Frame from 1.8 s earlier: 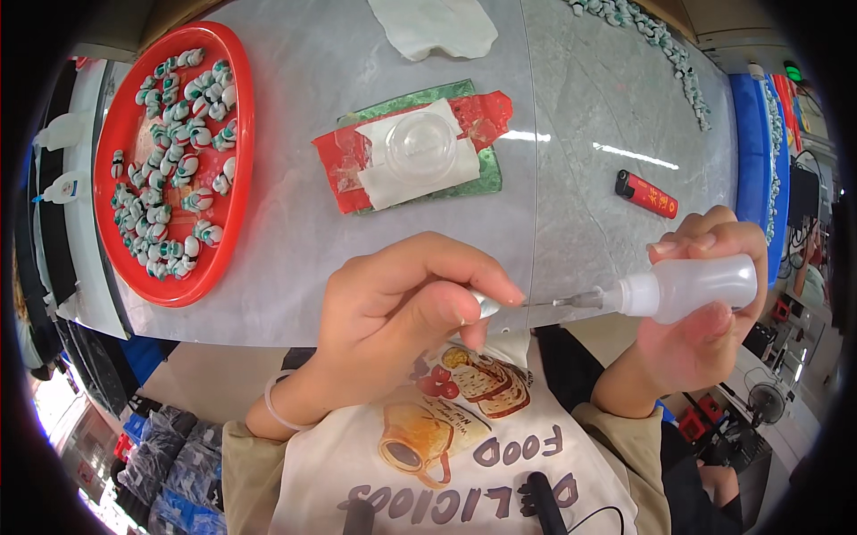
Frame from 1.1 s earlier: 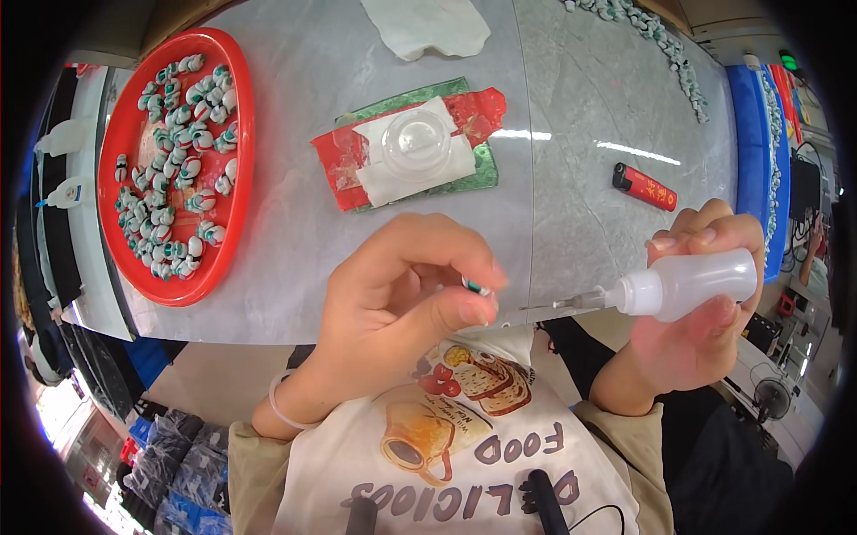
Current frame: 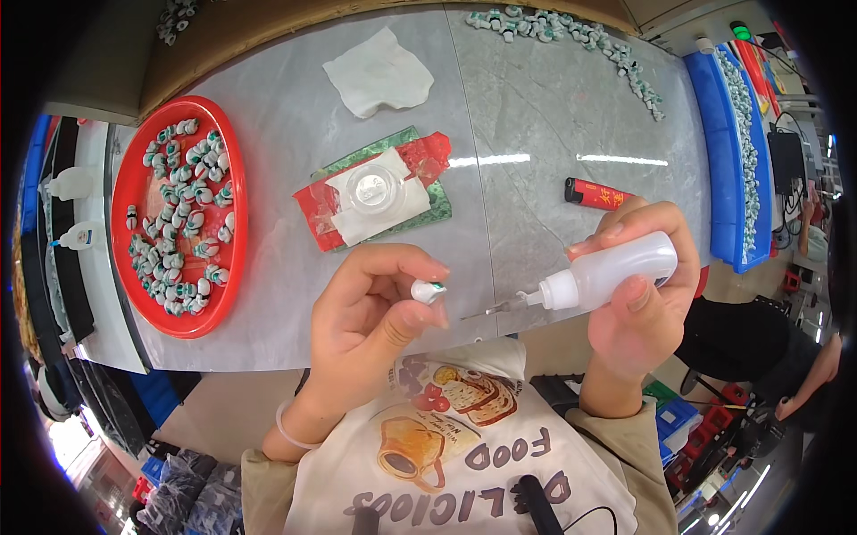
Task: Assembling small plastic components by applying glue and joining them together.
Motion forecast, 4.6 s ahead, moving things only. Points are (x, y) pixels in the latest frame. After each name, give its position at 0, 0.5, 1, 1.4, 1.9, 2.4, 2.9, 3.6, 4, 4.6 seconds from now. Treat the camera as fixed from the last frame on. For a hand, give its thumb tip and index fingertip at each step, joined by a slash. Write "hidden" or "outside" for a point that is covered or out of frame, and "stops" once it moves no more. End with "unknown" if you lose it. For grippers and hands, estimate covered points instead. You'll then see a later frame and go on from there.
translucent glue bottle with needle tip: (609, 273) (598, 298) (567, 374) (552, 403) (536, 402) (532, 397) (540, 398) (624, 333) (510, 173) (493, 172)
white toy head with red stripe: (428, 292) (436, 295) (443, 311) (444, 311) (437, 309) (424, 304) (433, 306) (434, 303) (416, 293) (435, 310)
left hand: (427, 315)/(428, 273) (437, 322)/(444, 278) (449, 331)/(444, 289) (452, 332)/(449, 289) (442, 331)/(443, 288) (433, 325)/(435, 285) (433, 321)/(439, 287) (430, 324)/(445, 286) (404, 308)/(439, 282) (428, 321)/(451, 300)
right hand: (629, 286)/(620, 227) (626, 325)/(618, 243) (528, 439)/(586, 335) (512, 451)/(571, 375) (501, 450)/(559, 376) (492, 449)/(561, 381) (485, 453)/(572, 389) (602, 425)/(664, 301) (523, 202)/(558, 153) (561, 44)/(555, 26)

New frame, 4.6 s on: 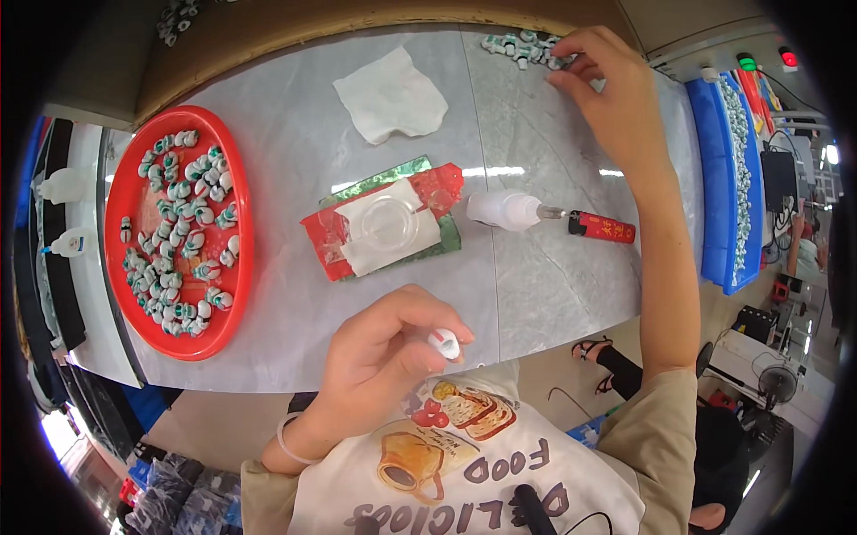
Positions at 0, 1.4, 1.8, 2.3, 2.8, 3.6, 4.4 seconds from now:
white toy head with red stripe: (445, 344) (460, 357) (465, 365) (468, 361) (474, 362) (470, 354) (476, 334)
small toy body with black collar: (562, 60) (496, 358) (487, 369) (483, 361) (486, 362) (485, 360) (492, 344)
left hand: (440, 355)/(459, 333) (464, 374)/(462, 337) (467, 376)/(465, 347) (468, 368)/(464, 347) (472, 370)/(467, 351) (454, 357)/(467, 337) (471, 351)/(471, 321)
right hand: (571, 72)/(566, 54) (510, 363)/(522, 355) (509, 369)/(513, 376) (506, 355)/(510, 360) (501, 359)/(510, 364) (477, 378)/(498, 347) (494, 344)/(496, 333)

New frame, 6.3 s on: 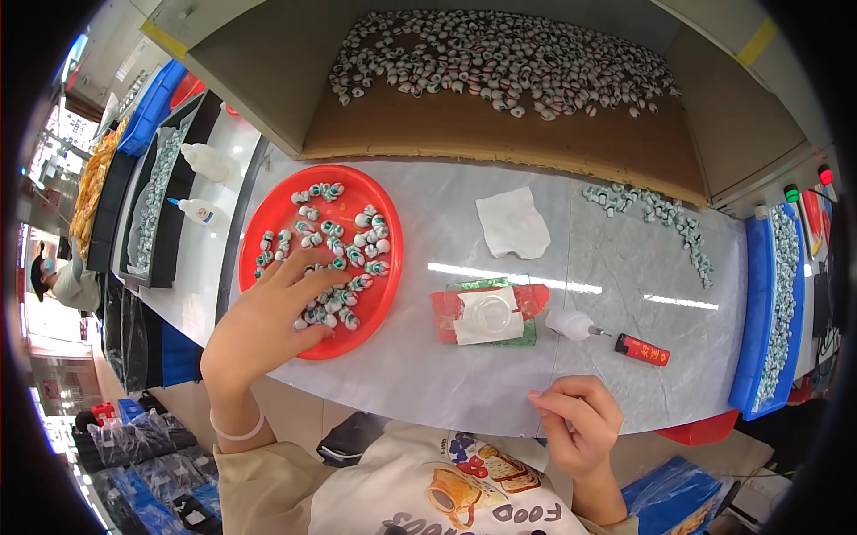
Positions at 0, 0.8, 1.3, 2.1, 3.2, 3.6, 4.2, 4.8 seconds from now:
left hand: (319, 329)/(340, 277) (352, 266)/(332, 204) (348, 273)/(322, 218) (356, 253)/(347, 199) (333, 242)/(329, 202) (498, 77)/(486, 45) (483, 65)/(492, 50) (464, 49)/(468, 40)

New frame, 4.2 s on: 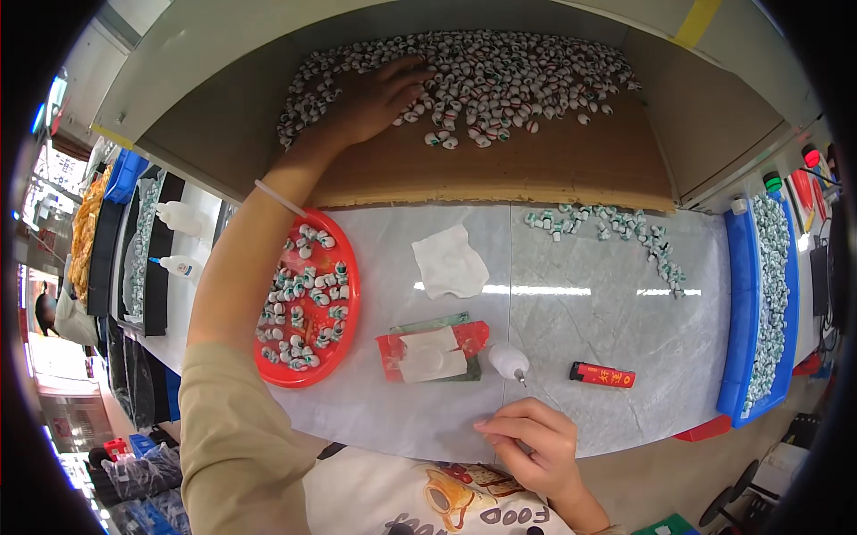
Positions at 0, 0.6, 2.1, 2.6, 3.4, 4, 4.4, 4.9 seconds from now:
translucent glue bottle with needle tip: (509, 361) (509, 361) (548, 401) (565, 459) (499, 493) (501, 505) stops
white toy head with red stripe: hidden (392, 73) (447, 446) (457, 441) (452, 438) stops
left hand: (417, 93)/(426, 75) (398, 79)/(402, 69) (443, 457)/(443, 439) (452, 452)/(465, 432) (444, 446)/(458, 420) (449, 442)/(457, 422) stops
right hand: (501, 436)/(488, 426) (497, 431)/(485, 423) (548, 408)/(554, 368) (573, 483)/(595, 422) (479, 513)/(548, 467) outside/(514, 493) outside/(508, 497) (460, 533)/(503, 491)

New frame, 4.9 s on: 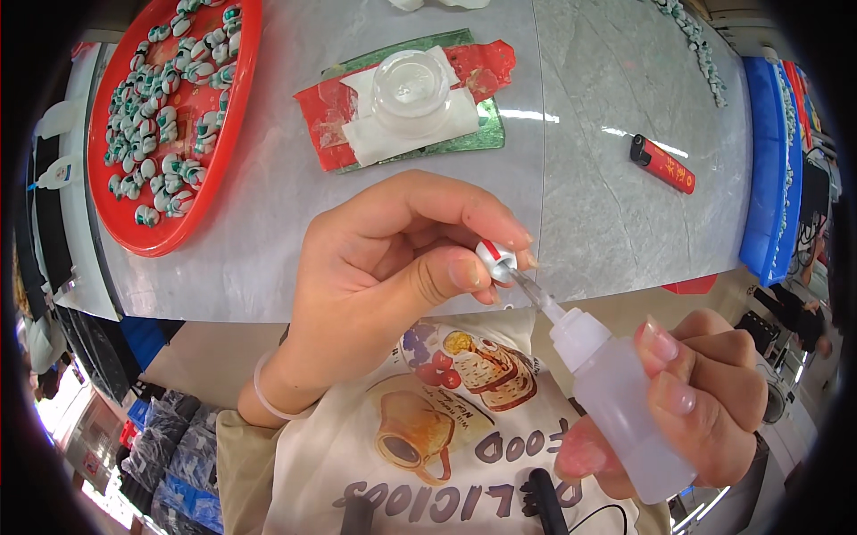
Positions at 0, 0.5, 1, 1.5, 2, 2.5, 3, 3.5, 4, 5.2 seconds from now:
translucent glue bottle with needle tip: (624, 407) (623, 415) (619, 416) (627, 407) (746, 219) (593, 92) stops
white toy head with red stripe: (497, 261) (501, 262) (506, 262) (501, 263) (504, 259) (500, 277) (505, 279) (503, 271) (507, 274) (508, 302)
small toy body with black collar: hidden hidden hidden hidden hidden hidden outside (775, 172) (578, 293) (532, 304)
right hand: (537, 464)/(666, 377) (536, 461)/(667, 391) (531, 462)/(662, 396) (544, 462)/(671, 378) (734, 282)/(750, 208) (656, 87)/(646, 36) (637, 0)/outside (778, 169)/(772, 128) (574, 321)/(609, 281) (516, 320)/(565, 314)

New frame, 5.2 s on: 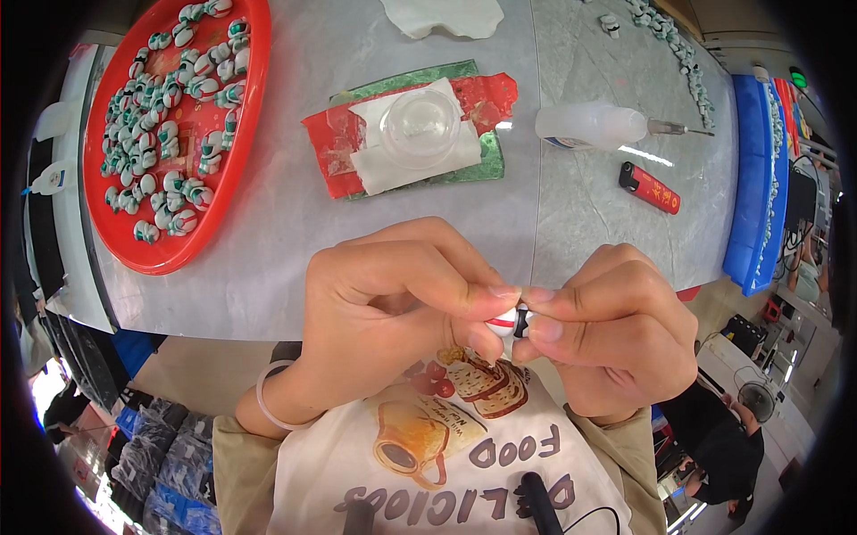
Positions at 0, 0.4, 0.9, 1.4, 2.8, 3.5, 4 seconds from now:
translucent glue bottle with needle tip: (591, 126) (591, 126) (591, 126) (591, 126) (591, 126) (644, 193) (709, 300)
white toy head with red stripe: (502, 321) (500, 314) (470, 321) hidden hidden hidden hidden
small toy body with black collar: (524, 322) (520, 314) (494, 325) hidden hidden hidden hidden
white toy head with red stripe: hidden hidden hidden hidden hidden (516, 287) (499, 277)
left hand: (489, 321)/(500, 310) (484, 318)/(498, 302) (485, 336)/(495, 296) (188, 138)/(200, 97) outside (522, 333)/(519, 271) (488, 302)/(501, 251)
right hand: (509, 336)/(554, 331) (514, 330)/(548, 319) (518, 331)/(527, 313) (549, 288)/(556, 274) (560, 257)/(565, 244) (615, 216)/(647, 149) (723, 357)/(713, 243)

